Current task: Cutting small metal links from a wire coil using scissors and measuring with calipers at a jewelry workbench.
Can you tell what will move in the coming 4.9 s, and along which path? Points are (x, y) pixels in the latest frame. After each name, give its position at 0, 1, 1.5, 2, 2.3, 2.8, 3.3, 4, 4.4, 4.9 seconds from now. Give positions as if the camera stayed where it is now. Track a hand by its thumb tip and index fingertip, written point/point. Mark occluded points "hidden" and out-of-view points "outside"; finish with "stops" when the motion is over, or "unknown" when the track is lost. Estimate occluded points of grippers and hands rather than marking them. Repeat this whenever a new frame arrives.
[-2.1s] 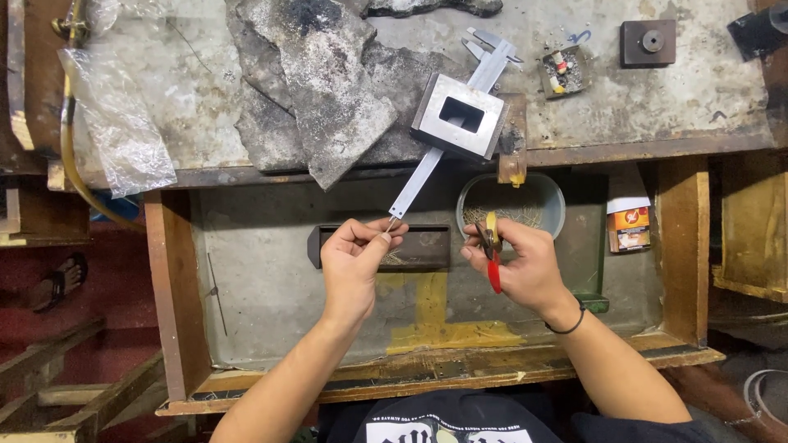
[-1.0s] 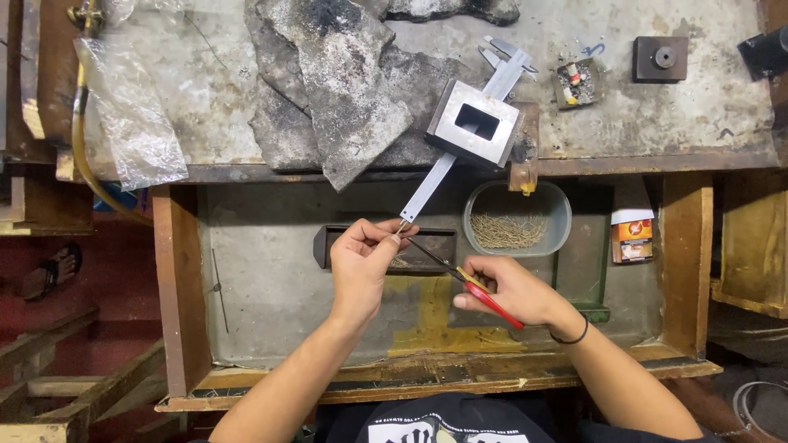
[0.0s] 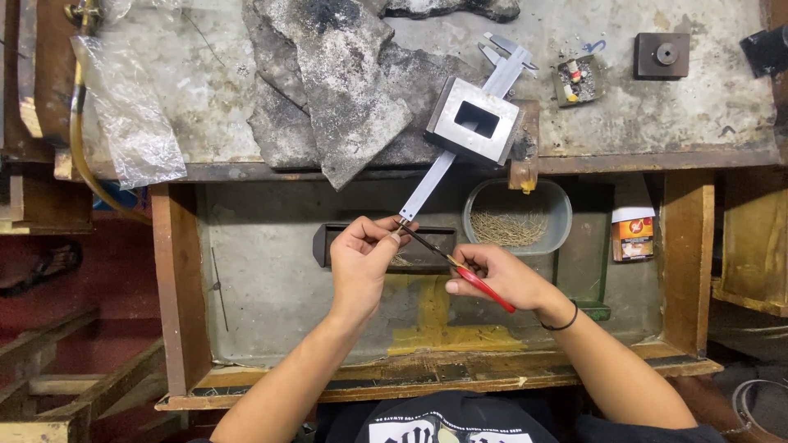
scissors with red and yellow handles: (457, 266) (453, 280) (456, 280) (457, 280) (456, 281) (456, 285) (441, 298) (447, 287) (464, 352) (449, 332)
short thin metal wire pieces: (400, 229) (396, 248) (399, 250) (401, 249) (399, 250) (400, 254) (385, 273) (375, 272) hidden hidden
left hand: (400, 236)/(394, 238) (395, 253)/(388, 258) (398, 255)/(389, 260) (400, 256)/(390, 261) (400, 256)/(391, 261) (402, 259)/(394, 266) (387, 277)/(378, 284) (375, 281)/(373, 283) (549, 299)/(555, 299) (606, 274)/(607, 273)
right hand: (445, 289)/(459, 282) (440, 304)/(467, 299) (447, 305)/(470, 299) (448, 305)/(471, 299) (447, 306)/(471, 301) (448, 310)/(473, 308) (437, 315)/(453, 320) (443, 308)/(469, 311) (442, 330)/(449, 325) (454, 341)/(466, 330)

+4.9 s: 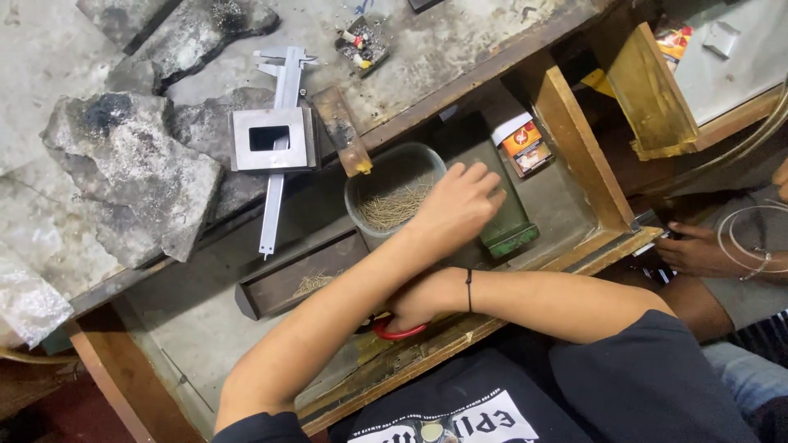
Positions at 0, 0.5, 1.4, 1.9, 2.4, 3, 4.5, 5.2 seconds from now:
scissors with red and yellow handles: (379, 325) (376, 324) (375, 323) (375, 322) (375, 321) (383, 319) (357, 291) (354, 298)
short thin metal wire pieces: hidden hidden hidden hidden hidden hidden (311, 268) (327, 269)
left hand: (491, 202)/(493, 200) (412, 204)/(420, 208) (402, 206)/(406, 198) (398, 196)/(403, 184) (400, 196)/(405, 189) (398, 194)/(409, 179) (317, 272)/(314, 258) (336, 273)/(334, 261)
right hand: (380, 333)/(401, 313) (390, 334)/(403, 308) (390, 332)/(402, 306) (390, 333)/(401, 304) (389, 331)/(401, 306) (403, 328)/(409, 302) (325, 291)/(339, 285) (324, 291)/(340, 284)

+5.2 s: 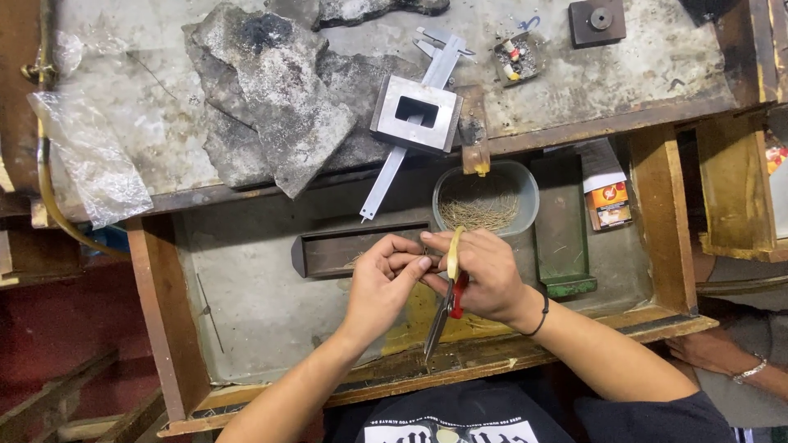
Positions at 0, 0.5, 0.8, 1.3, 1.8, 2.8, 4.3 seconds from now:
scissors with red and yellow handles: (451, 288) (453, 286) (448, 289) (452, 290) (465, 273) (455, 284) (450, 285)

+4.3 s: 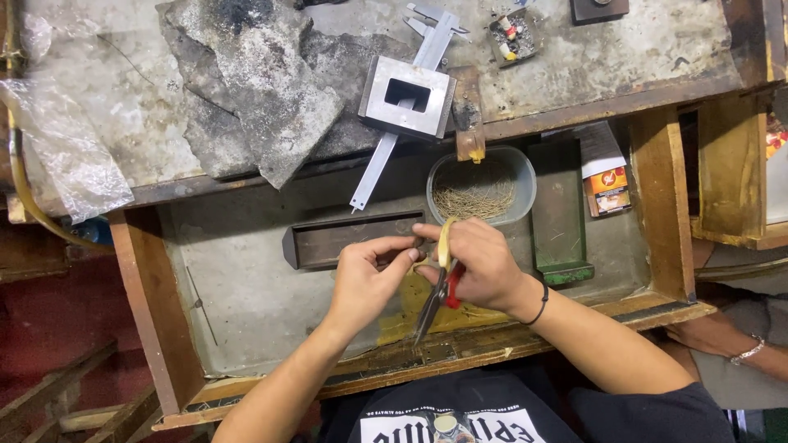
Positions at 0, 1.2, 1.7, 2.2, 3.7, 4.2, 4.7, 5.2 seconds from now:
scissors with red and yellow handles: (443, 278) (460, 218) (475, 201) (474, 198) (470, 203) (466, 205) (465, 208) (446, 218)
short thin metal wire pieces: (417, 250) (413, 241) (363, 227) (357, 218) stops
left hand: (414, 251)/(421, 239) (411, 245)/(409, 243) (366, 235)/(360, 242) (358, 227)/(351, 234) (357, 222)/(350, 227) stops
right hand: (415, 262)/(435, 260) (414, 234)/(433, 223) (427, 214)/(446, 204) (433, 211)/(450, 202) (427, 215)/(443, 208) (426, 218)/(440, 209) (426, 222)/(437, 211) (436, 238)/(450, 222)

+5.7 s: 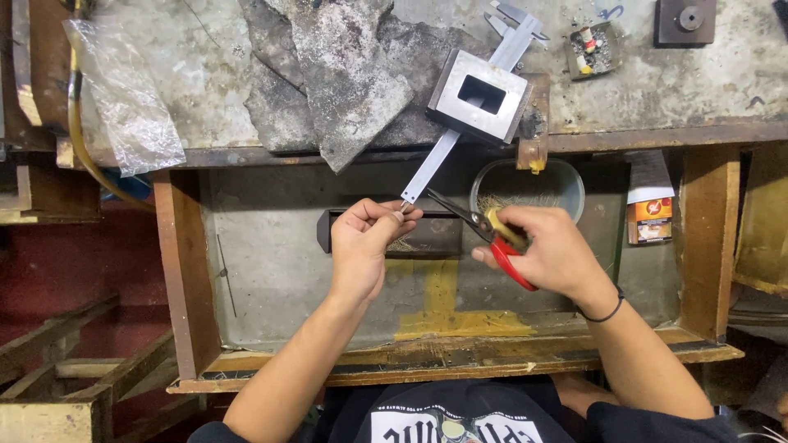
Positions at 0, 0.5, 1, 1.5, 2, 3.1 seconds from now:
scissors with red and yellow handles: (489, 233) (484, 248) (477, 263) (472, 260) stops
right hand: (478, 250)/(493, 242) (474, 269)/(494, 260) (465, 284)/(482, 279) (460, 285)/(472, 277) stops

